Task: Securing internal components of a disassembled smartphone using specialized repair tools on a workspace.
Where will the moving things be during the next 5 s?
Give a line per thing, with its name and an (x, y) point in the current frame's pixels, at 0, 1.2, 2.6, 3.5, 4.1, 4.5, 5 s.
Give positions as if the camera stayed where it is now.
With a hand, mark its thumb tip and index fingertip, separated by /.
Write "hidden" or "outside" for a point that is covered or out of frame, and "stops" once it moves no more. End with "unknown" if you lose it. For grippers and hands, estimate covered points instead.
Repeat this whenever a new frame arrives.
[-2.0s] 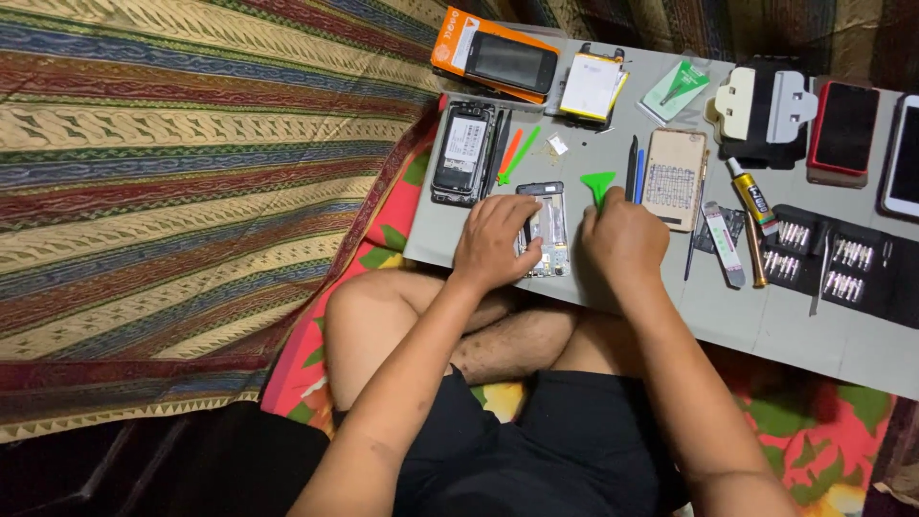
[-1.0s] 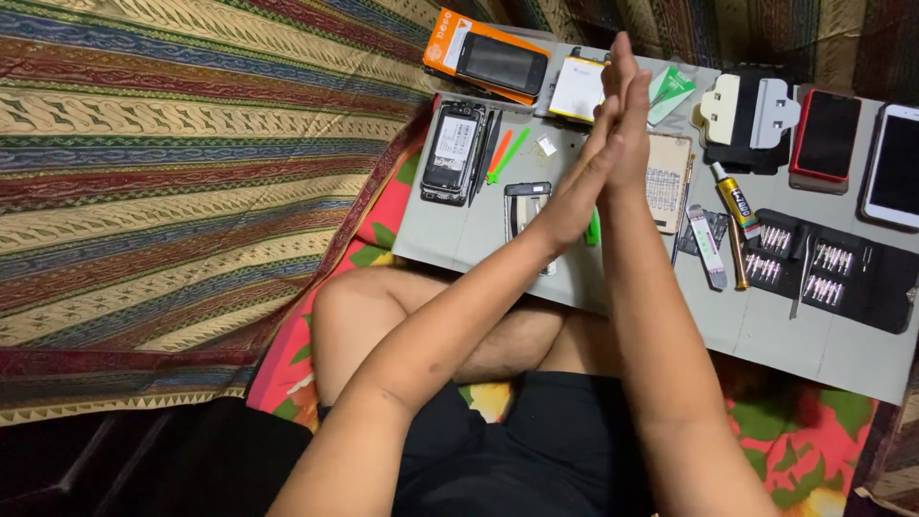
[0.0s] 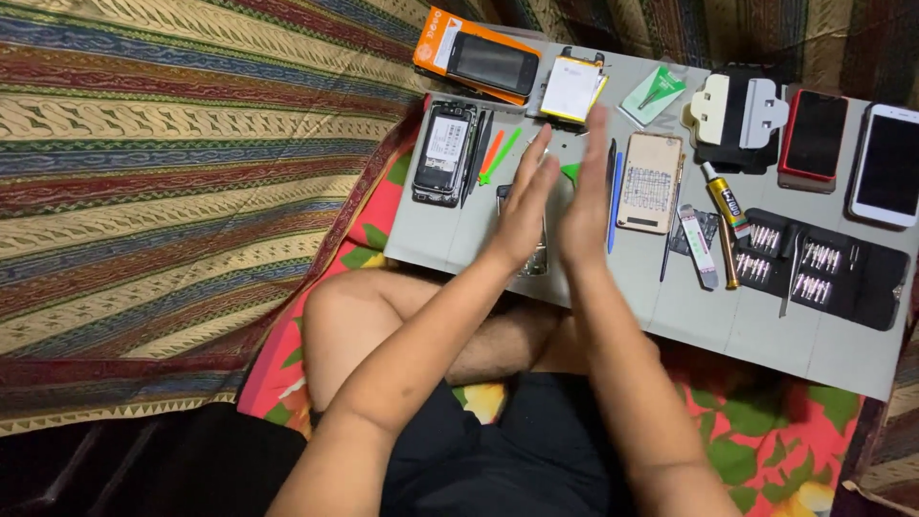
left hand: (552, 161)/(546, 127) (521, 175)/(550, 155) (526, 242)/(516, 204) (523, 232)/(510, 203) (515, 230)/(505, 204) stops
right hand: (593, 151)/(597, 107) (558, 173)/(558, 131) (681, 260)/(691, 254) (610, 249)/(619, 228) (616, 241)/(625, 216) (620, 242)/(626, 218) (631, 180)/(620, 160)

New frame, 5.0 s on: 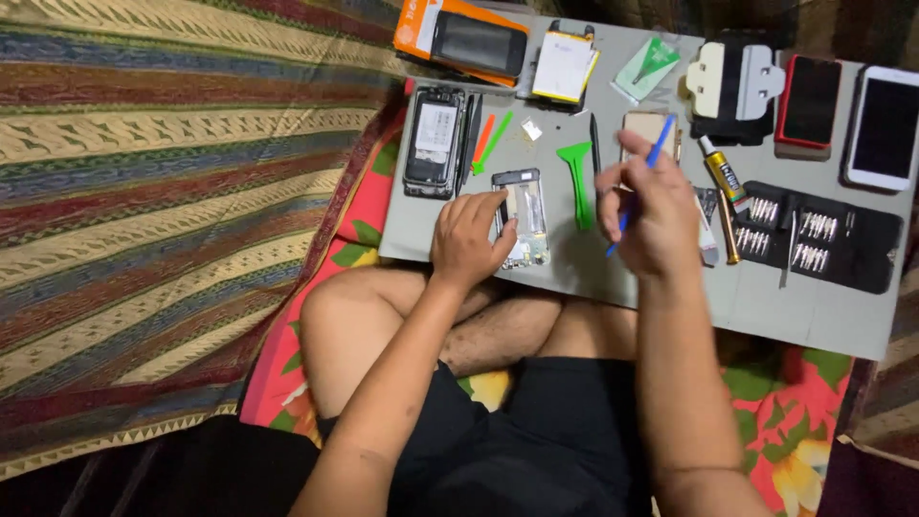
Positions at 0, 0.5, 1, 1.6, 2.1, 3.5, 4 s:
blue plastic spudger: (640, 184) (603, 207) (568, 170) (540, 213) stops
left hand: (516, 218)/(505, 193) (517, 220)/(505, 194) (520, 223)/(507, 192) (528, 230)/(528, 200) stops
right hand: (640, 161)/(627, 140) (582, 218)/(553, 193) (568, 190)/(571, 128) (555, 245)/(547, 212) (551, 235)/(547, 204) (555, 234)/(542, 212) (557, 237)/(544, 216)

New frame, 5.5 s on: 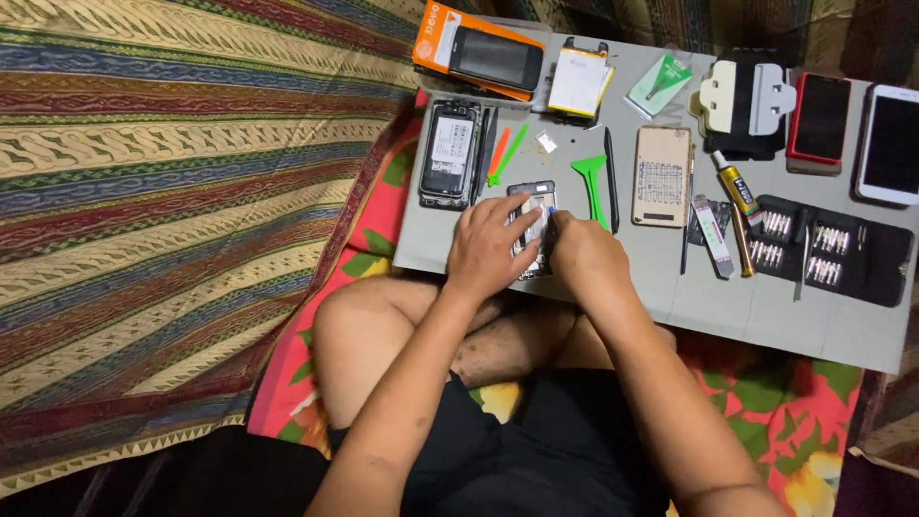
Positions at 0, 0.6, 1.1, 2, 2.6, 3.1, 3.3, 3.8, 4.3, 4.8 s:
blue plastic spudger: (553, 215) (553, 216) (552, 216) (587, 259) (556, 259) (562, 253) stops
right hand: (571, 245)/(557, 221) (572, 242)/(556, 223) (568, 245)/(554, 223) (567, 239)/(554, 220) (544, 232)/(547, 240) (552, 228)/(550, 234) stops

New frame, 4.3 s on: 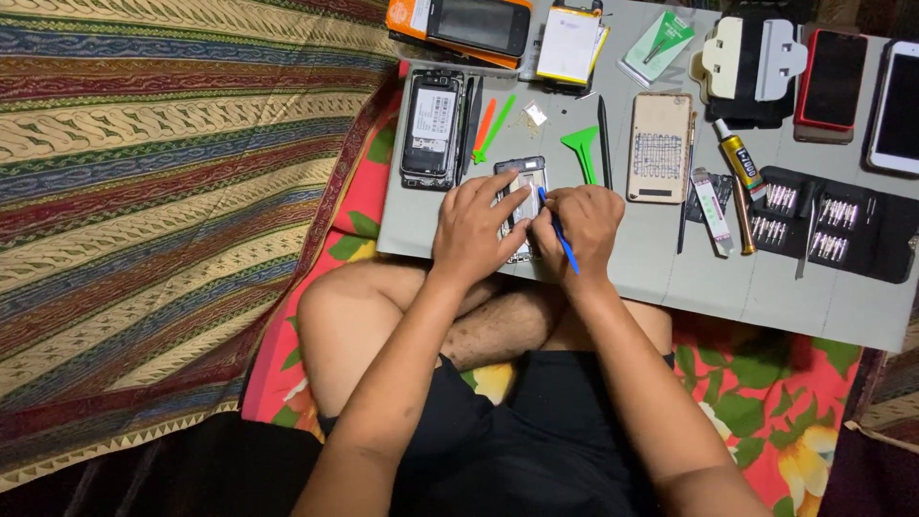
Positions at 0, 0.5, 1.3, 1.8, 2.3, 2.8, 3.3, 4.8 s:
right hand: (546, 202)/(544, 208) (547, 203)/(545, 209) (547, 201)/(545, 206) (546, 199)/(543, 204) (543, 201)/(542, 205) (547, 200)/(544, 205) (547, 201)/(546, 205) (538, 217)/(543, 226)

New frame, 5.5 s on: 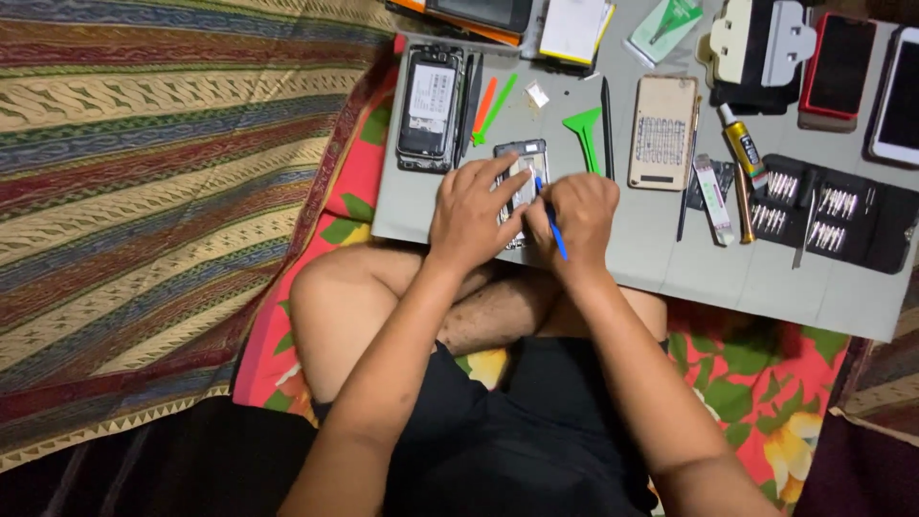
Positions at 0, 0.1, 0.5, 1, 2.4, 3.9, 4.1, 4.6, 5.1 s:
blue plastic spudger: (551, 220) (554, 245) (549, 249) (555, 240) (552, 227) stops
right hand: (540, 193)/(543, 200) (544, 213)/(546, 229) (542, 218)/(542, 230) (548, 210)/(546, 217) (536, 199)/(535, 205) (541, 196)/(541, 200) stops

